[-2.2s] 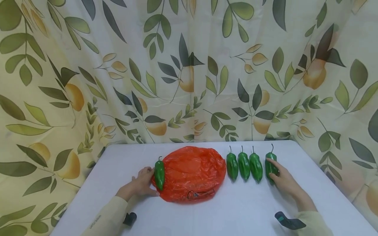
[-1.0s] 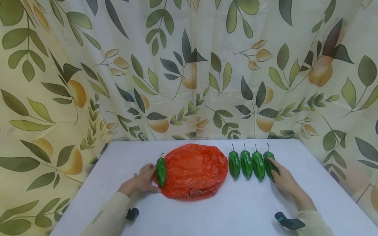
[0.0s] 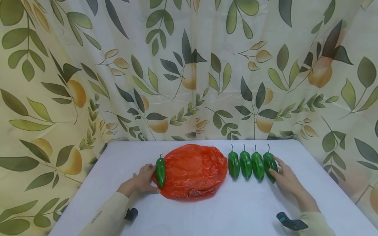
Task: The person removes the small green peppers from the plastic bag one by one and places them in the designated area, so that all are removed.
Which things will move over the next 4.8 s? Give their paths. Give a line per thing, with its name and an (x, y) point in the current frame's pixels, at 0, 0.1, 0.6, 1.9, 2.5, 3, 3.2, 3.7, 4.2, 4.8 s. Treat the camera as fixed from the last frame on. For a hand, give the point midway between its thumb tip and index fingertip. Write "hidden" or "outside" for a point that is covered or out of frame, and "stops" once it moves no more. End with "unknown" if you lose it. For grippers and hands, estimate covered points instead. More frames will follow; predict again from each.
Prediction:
small green pepper: (161, 172) (161, 172) (161, 172) (161, 172) (161, 172) (161, 172) (161, 172) (161, 171) (164, 169) (173, 165)
right hand: (278, 161) (278, 160) (269, 157) (204, 167) (183, 171) (168, 172) (164, 173) (163, 175) (166, 172) (176, 169)

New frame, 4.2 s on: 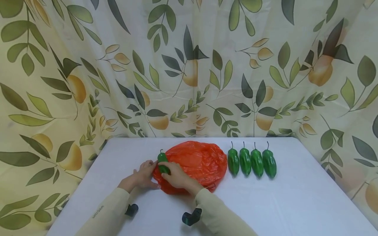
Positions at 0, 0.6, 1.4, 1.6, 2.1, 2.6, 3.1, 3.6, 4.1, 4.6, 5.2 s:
small green pepper: (164, 166) (173, 162) (193, 160) (198, 162) (210, 162) (216, 156) (226, 152) (240, 153) (259, 152) (278, 154) (285, 164)
right hand: (167, 169) (177, 166) (198, 162) (204, 163) (213, 162) (223, 153) (232, 151) (244, 151) (264, 149) (283, 149) (292, 159)

